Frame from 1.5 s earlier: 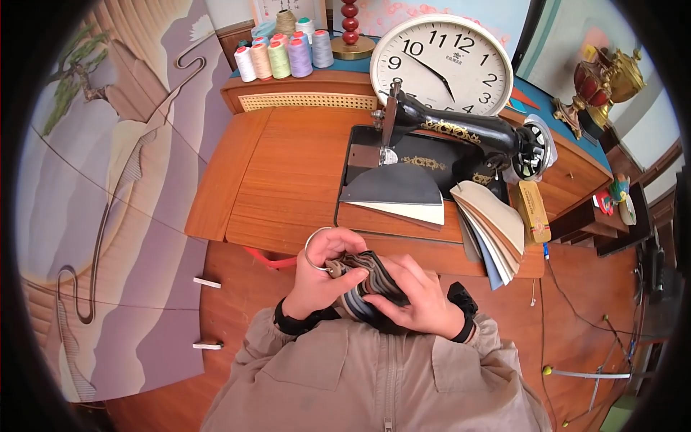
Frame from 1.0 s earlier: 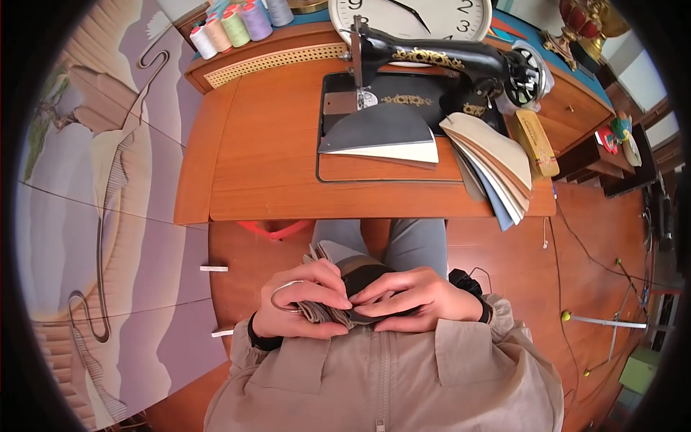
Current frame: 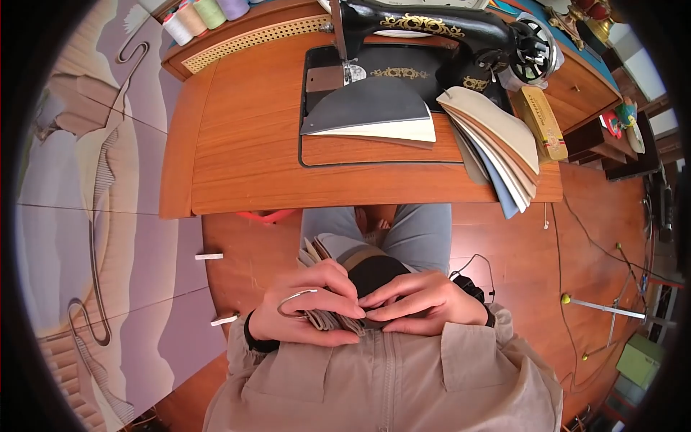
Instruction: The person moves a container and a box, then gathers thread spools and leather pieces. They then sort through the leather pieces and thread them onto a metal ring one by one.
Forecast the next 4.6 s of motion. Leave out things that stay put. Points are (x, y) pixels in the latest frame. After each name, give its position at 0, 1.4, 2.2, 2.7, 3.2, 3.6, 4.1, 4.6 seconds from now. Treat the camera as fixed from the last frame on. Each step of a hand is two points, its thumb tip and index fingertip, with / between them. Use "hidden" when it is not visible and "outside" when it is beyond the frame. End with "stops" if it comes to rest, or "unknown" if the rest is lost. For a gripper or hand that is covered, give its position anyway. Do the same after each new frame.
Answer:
leather swatches on a metal ring: (350, 283) (328, 235) (347, 230) (347, 241) (316, 227) (260, 214) (274, 226) (313, 250)
left hand: (357, 342)/(363, 314) (336, 279)/(338, 242) (356, 275)/(364, 238) (344, 292)/(352, 257) (313, 273)/(313, 233) (254, 247)/(250, 213) (267, 256)/(262, 224) (304, 281)/(301, 248)
right hand: (389, 329)/(370, 318) (371, 272)/(350, 259) (390, 266)/(372, 254) (381, 275)/(362, 268) (353, 257)/(332, 248) (291, 240)/(270, 230) (308, 255)/(285, 244) (346, 281)/(326, 271)

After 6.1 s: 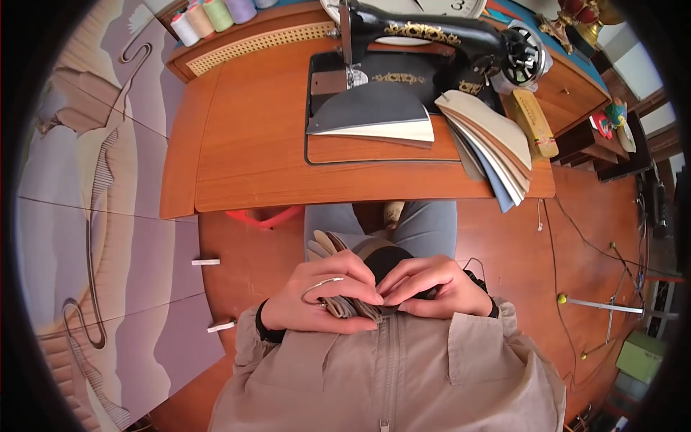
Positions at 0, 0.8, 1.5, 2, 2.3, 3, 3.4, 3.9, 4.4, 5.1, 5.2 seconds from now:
leather swatches on a metal ring: (362, 279) (357, 237) (277, 252) (273, 248) (309, 230) (430, 206) (423, 205) (337, 199) (315, 199) (351, 194) (356, 196)
left hand: (372, 325)/(380, 300) (373, 273)/(380, 243) (274, 275)/(266, 252) (271, 275)/(266, 257) (333, 255)/(333, 234) (466, 223)/(465, 204) (434, 210)/(428, 186) (307, 167)/(314, 152) (260, 149)/(318, 161) (280, 142)/(337, 162) (289, 144)/(346, 158)
right hand: (402, 308)/(386, 306) (401, 263)/(384, 256) (337, 263)/(317, 258) (337, 264)/(316, 258) (376, 249)/(358, 239) (460, 230)/(449, 215) (442, 213)/(436, 202) (367, 209)/(344, 164) (341, 208)/(312, 161) (365, 218)/(343, 152) (371, 214)/(353, 150)

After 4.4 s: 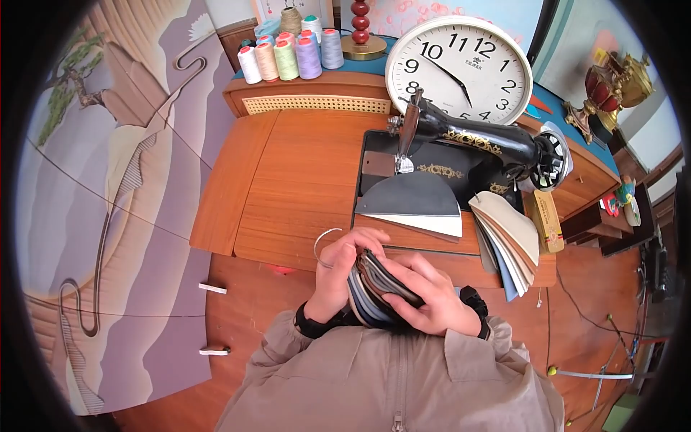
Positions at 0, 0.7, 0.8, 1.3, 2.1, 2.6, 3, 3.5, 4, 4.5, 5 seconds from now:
leather swatches on a metal ring: (376, 289) (403, 290) (408, 293) (402, 292) (393, 287) (403, 291) (406, 295) (392, 299) (374, 290) (386, 287) (416, 290)
dark gray leather piece: (411, 197) (411, 197) (411, 197) (411, 197) (411, 197) (411, 197) (411, 197) (411, 197) (413, 194) (401, 240) (427, 254)
left hand: (343, 245)/(379, 256) (362, 245)/(394, 260) (373, 253)/(403, 260) (336, 246)/(404, 262) (318, 231)/(382, 242) (401, 275)/(410, 239) (415, 312)/(402, 264) (383, 322)/(382, 277) (363, 296)/(351, 260) (381, 285)/(366, 258) (414, 289)/(400, 264)
right hand: (390, 296)/(379, 260) (406, 305)/(405, 258) (411, 303)/(414, 259) (427, 292)/(417, 267) (398, 265)/(394, 256) (414, 266)/(414, 263) (419, 270)/(416, 268) (394, 274)/(390, 277) (385, 214)/(379, 205) (397, 248)/(396, 236) (427, 259)/(415, 250)

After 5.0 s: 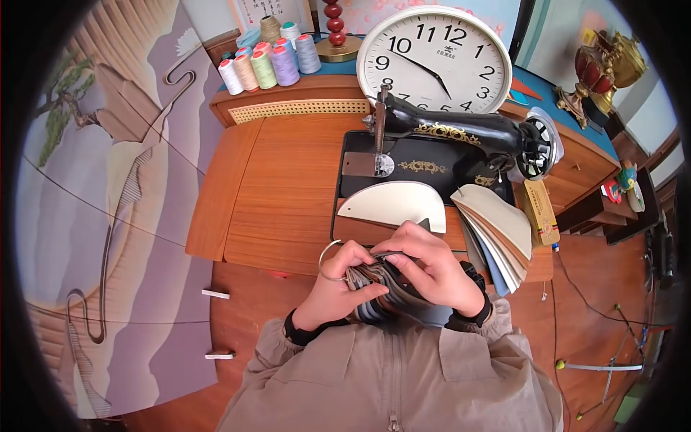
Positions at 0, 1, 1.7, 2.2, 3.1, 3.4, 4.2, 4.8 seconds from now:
leather swatches on a metal ring: (387, 289) (380, 293) (375, 294) (364, 295) (333, 292) (338, 295) (377, 299) (392, 297)
dark gray leather piece: (402, 253) (392, 266) (393, 277) (390, 281) hidden hidden hidden hidden
cream leather piece: (395, 203) (395, 203) (395, 203) (395, 203) (389, 206) (391, 206) (410, 258) (426, 265)
left hand: (385, 288)/(369, 264) (381, 290)/(362, 262) (373, 306)/(359, 257) (368, 301)/(362, 262) (331, 293)/(321, 269) (338, 295)/(328, 270) (376, 291)/(361, 264) (394, 294)/(369, 267)
right hand: (393, 259)/(379, 249) (393, 258)/(380, 254) (391, 281)/(378, 266) (396, 293)/(373, 269) (364, 217)/(361, 205) (364, 211)/(366, 207) (397, 264)/(380, 255) (412, 272)/(394, 264)

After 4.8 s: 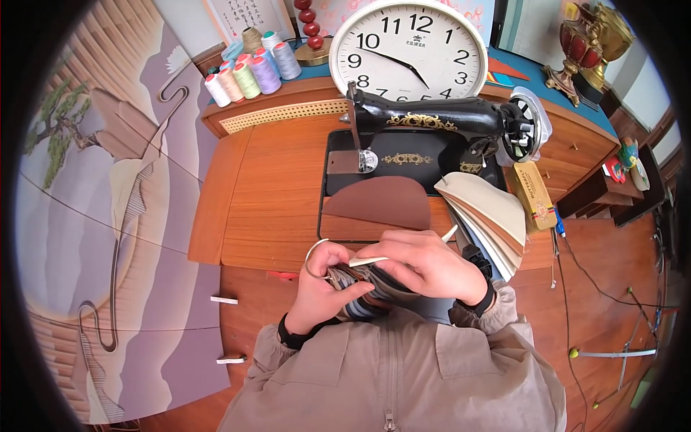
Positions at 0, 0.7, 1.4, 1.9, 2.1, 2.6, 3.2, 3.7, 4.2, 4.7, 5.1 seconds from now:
leather swatches on a metal ring: (369, 289) (353, 291) (335, 287) (317, 279) (322, 281) (348, 285) (367, 290) (353, 293) (343, 270) (339, 265) (351, 256)
cream leather piece: (394, 255) (378, 266) (349, 269) (327, 257) (332, 258) (361, 270) hidden hidden hidden hidden hidden
brown leather piece: (380, 203) (380, 203) (380, 203) (387, 202) (373, 221) (364, 251) (377, 266) (369, 277) (375, 265) (380, 253) (384, 244)
left hand: (372, 286)/(345, 260) (357, 290)/(328, 266) (329, 285)/(320, 263) (312, 280)/(301, 259) (317, 277)/(305, 257) (345, 283)/(332, 258) (367, 294)/(343, 264) (362, 297)/(348, 268) (347, 264)/(331, 242) (341, 257)/(328, 235) (286, 252)/(314, 249)
right hand: (383, 263)/(362, 255) (373, 276)/(351, 262) (348, 249)/(341, 244) (348, 210)/(342, 197) (345, 223)/(343, 210) (357, 253)/(344, 247) (393, 281)/(372, 259) (383, 289)/(363, 270) (335, 306)/(344, 239) (335, 286)/(346, 234) (369, 274)/(358, 242)

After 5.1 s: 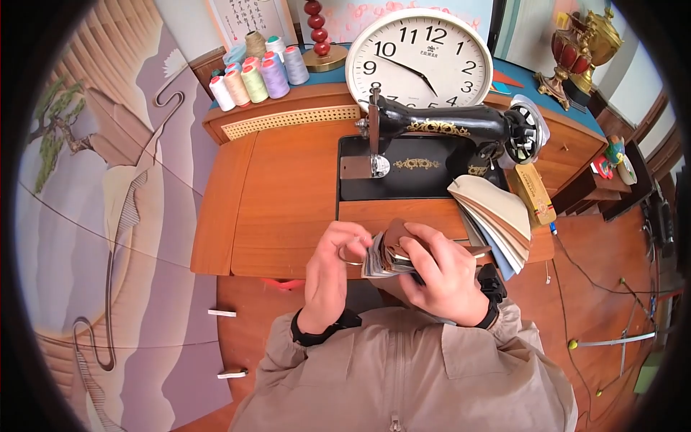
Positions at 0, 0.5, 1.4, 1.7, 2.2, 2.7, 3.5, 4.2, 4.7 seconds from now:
leather swatches on a metal ring: (397, 253) (429, 252) (434, 253) (426, 256) (418, 260) (417, 264) (419, 266) (375, 247) (266, 173)
brown leather piece: (416, 242) (445, 241) (450, 240) (439, 244) (430, 248) (428, 253) (439, 252) hidden hidden
left hand: (337, 252)/(362, 248) (385, 258)/(383, 269) (390, 269)/(402, 275) (382, 277)/(383, 288) (367, 286)/(372, 293) (372, 283)/(372, 291) (378, 274)/(377, 239) (370, 262)/(369, 234) (255, 166)/(243, 161)
right hand: (408, 271)/(404, 238) (420, 270)/(409, 254) (420, 281)/(412, 273) (411, 286)/(401, 286) (399, 292)/(390, 288) (396, 292)/(388, 289) (423, 277)/(416, 259) (414, 230)/(416, 191) (394, 260)/(394, 240)

